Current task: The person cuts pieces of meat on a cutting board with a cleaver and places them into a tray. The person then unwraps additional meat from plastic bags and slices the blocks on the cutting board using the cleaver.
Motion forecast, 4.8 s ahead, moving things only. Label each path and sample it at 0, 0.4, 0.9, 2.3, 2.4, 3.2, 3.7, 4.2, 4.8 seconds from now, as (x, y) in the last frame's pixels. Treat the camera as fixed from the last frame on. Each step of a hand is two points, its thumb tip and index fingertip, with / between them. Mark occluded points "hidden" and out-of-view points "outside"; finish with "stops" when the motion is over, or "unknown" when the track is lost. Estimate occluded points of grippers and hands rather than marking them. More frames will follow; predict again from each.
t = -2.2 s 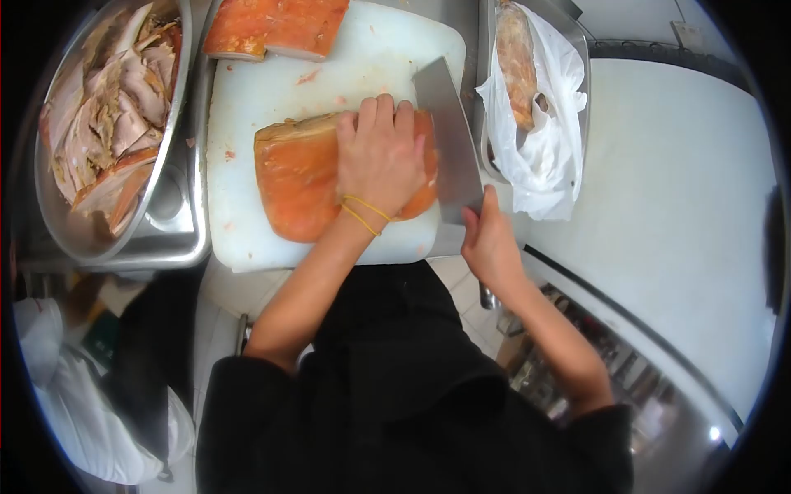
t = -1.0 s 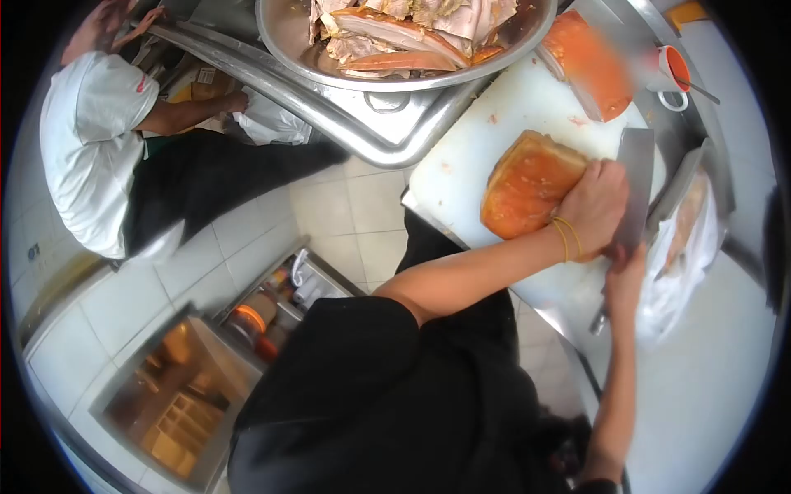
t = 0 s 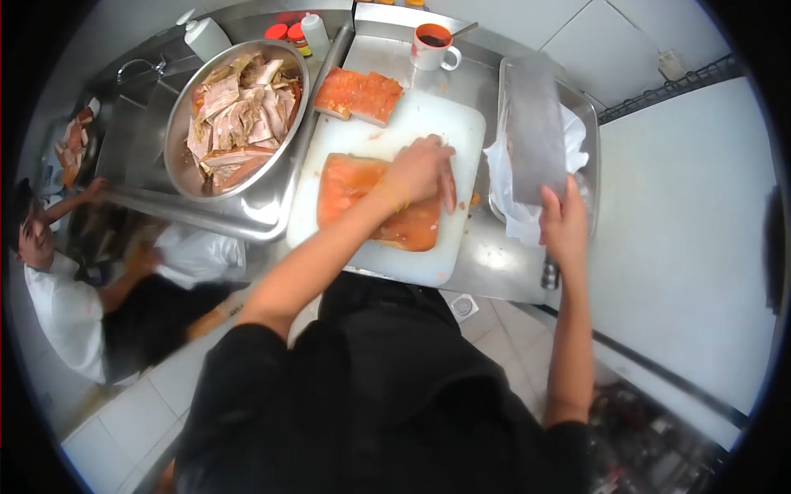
steel cleaver: (535, 133) (538, 203) (465, 228) (471, 237) (480, 240) (473, 223) (400, 243) (478, 233) (478, 226)
large orange-skinned pork slab: (377, 201) (377, 201) (377, 201) (391, 189) (390, 185) stops
thin pork slice: (446, 185) (461, 175) hidden hidden hidden hidden hidden hidden hidden
left hand: (439, 172)/(445, 153) (439, 158)/(435, 147) (234, 55)/(227, 39) (373, 174)/(355, 145) (377, 172)/(362, 141) (199, 283)/(201, 277) (225, 300)/(225, 294) (221, 288)/(220, 280) (155, 260)/(151, 257)
right hand: (545, 188)/(550, 176) (527, 260)/(530, 243) (467, 275)/(471, 267) (488, 273)/(504, 252) (496, 279)/(510, 261) (467, 278)/(485, 261) (396, 272)/(406, 259) (466, 274)/(484, 263) (466, 275)/(479, 269)

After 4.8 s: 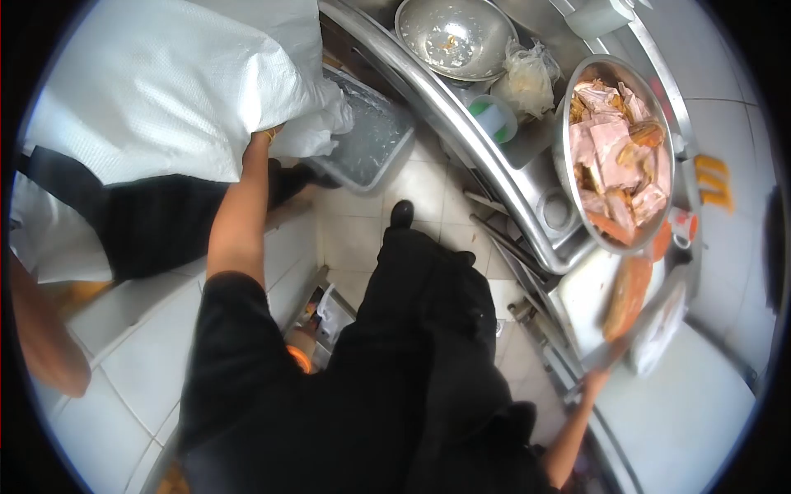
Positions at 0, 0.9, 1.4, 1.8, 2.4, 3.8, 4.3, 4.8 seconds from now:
left hand: (299, 115)/(285, 102) (349, 211)/(344, 189) (358, 209)/(337, 191) (374, 291)/(352, 277) (261, 242)/(220, 216) (516, 161)/(502, 135) (446, 48)/(448, 56) (415, 19)/(409, 23)
right hand: (597, 363)/(601, 361) (598, 358)/(604, 357) (599, 358)/(604, 354) (596, 350)/(600, 345) (596, 346)/(601, 339) (599, 363)/(607, 355) (597, 353)/(602, 352) (609, 332)/(614, 331)

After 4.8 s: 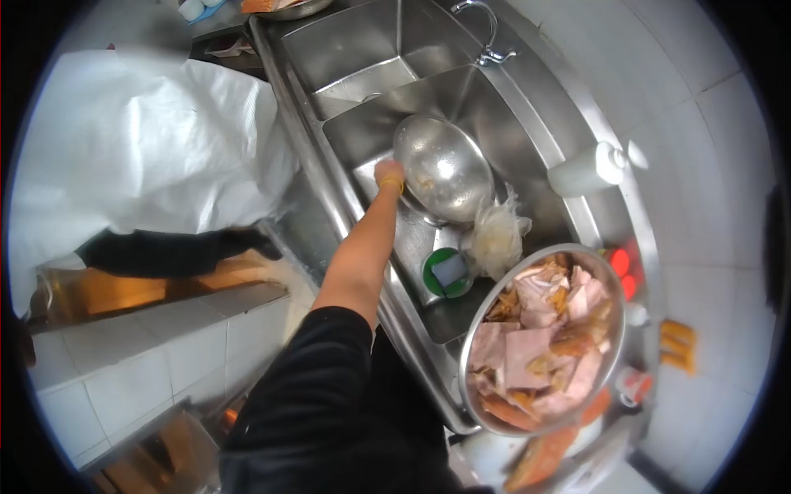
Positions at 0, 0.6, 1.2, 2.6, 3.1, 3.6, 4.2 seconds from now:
steel cleaver: hidden (568, 465) (548, 478) (546, 493) outside (538, 488) (553, 482)
large orange-skinned pork slab: (541, 456) (541, 456) (540, 459) (521, 471) (516, 462) (526, 469) (520, 459)
empty steel mixing bowl: (442, 169) (430, 265) hidden hidden hidden hidden hidden
left hand: (395, 161)/(390, 161) (237, 274)/(236, 273) (557, 451)/(575, 439) (520, 493)/(547, 483) (509, 482)/(540, 477) (554, 475)/(566, 464) (560, 453)/(559, 453)
right hand: (519, 478)/(528, 477) (539, 481)/(549, 477) (528, 492)/(532, 491) outside outside outside outside

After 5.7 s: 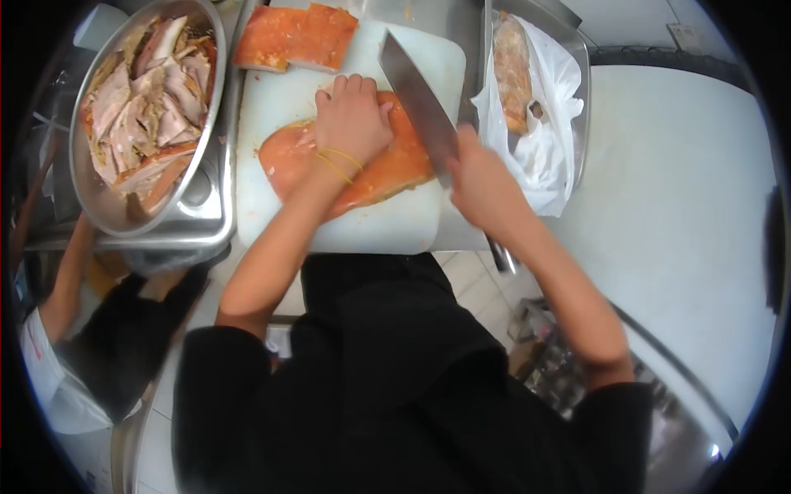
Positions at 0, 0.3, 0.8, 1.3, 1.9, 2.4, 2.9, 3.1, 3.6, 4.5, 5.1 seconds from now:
steel cleaver: (420, 105) (432, 139) (418, 110) (429, 121) (400, 90) (405, 100) (498, 220) (492, 242) (476, 261) (452, 192) (473, 255)
thin pork strip: hidden hidden hidden hidden hidden hidden (442, 137) (451, 141) outside hidden hidden
left hand: (383, 103)/(372, 92) (382, 102)/(371, 95) (382, 103)/(372, 96) (392, 186)/(385, 105) (393, 185)/(395, 113) (388, 185)/(396, 112) (420, 134)/(431, 96) (445, 138)/(418, 110) outside (320, 245)/(318, 229) (286, 129)/(285, 123)
right hand: (456, 164)/(465, 145) (466, 208)/(475, 192) (443, 182)/(456, 168) (461, 185)/(470, 170) (441, 158)/(450, 142) (447, 172)/(448, 143) (504, 277)/(508, 266) (494, 294)/(500, 284) (481, 310)/(489, 297) (466, 257)/(480, 240) (475, 304)/(480, 295)

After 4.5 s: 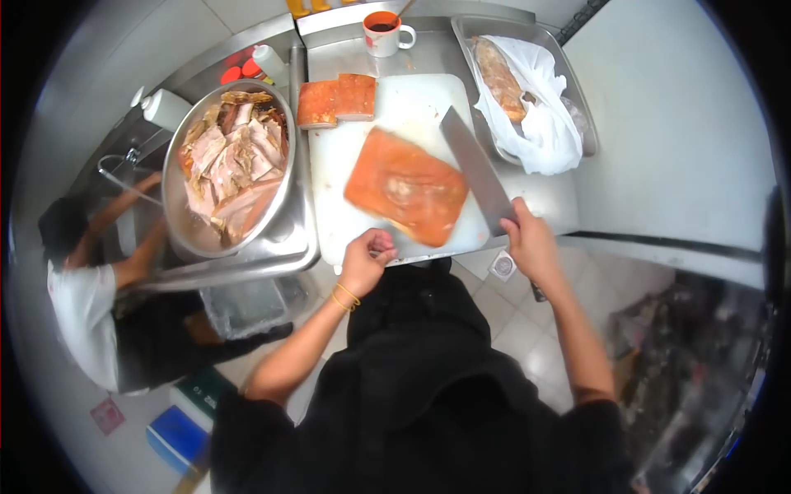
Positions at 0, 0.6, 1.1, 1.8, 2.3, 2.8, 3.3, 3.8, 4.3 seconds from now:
steel cleaver: (476, 169) (518, 224) (522, 231) (537, 234) (464, 160) (434, 159) (434, 160) (438, 161) (409, 135)
large orange-skinned pork slab: (405, 186) (395, 177) (408, 184) (451, 232) (413, 171) (419, 171) stops
left hand: (389, 248)/(385, 235) (346, 162)/(345, 161) (384, 177)/(370, 166) (431, 268)/(441, 243) (380, 156)/(382, 136) (375, 158)/(371, 140) (362, 154)/(361, 137) (404, 155)/(395, 136) (395, 155)/(390, 136)
right hand: (506, 218)/(513, 202) (535, 271)/(538, 265) (534, 280)/(539, 273) (540, 289)/(546, 288) (491, 226)/(498, 216) (461, 217)/(465, 207) (461, 225)/(466, 208) (478, 224)/(479, 199) (439, 175)/(441, 159)

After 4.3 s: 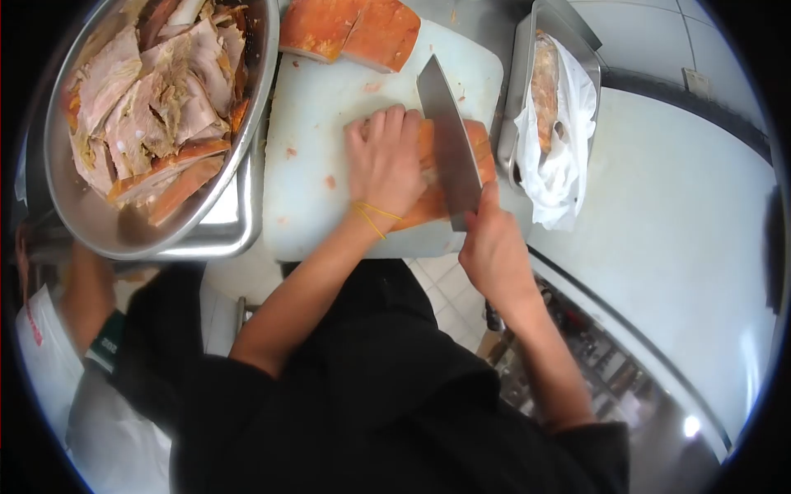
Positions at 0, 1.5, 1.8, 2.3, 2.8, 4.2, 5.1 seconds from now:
steel cleaver: (450, 140) (446, 177) (438, 180) (456, 158) (441, 178) (425, 161) (460, 240)
left hand: (410, 145)/(417, 120) (501, 115)/(504, 116) (505, 126)/(507, 128) (476, 87)/(475, 90) (511, 140)/(507, 138) (472, 107)/(467, 102) (384, 125)/(381, 112)
right hand: (471, 216)/(482, 199) (445, 243)/(457, 228) (434, 245)/(446, 236) (451, 227)/(468, 199) (436, 242)/(439, 223) (416, 215)/(422, 203) (448, 284)/(452, 272)

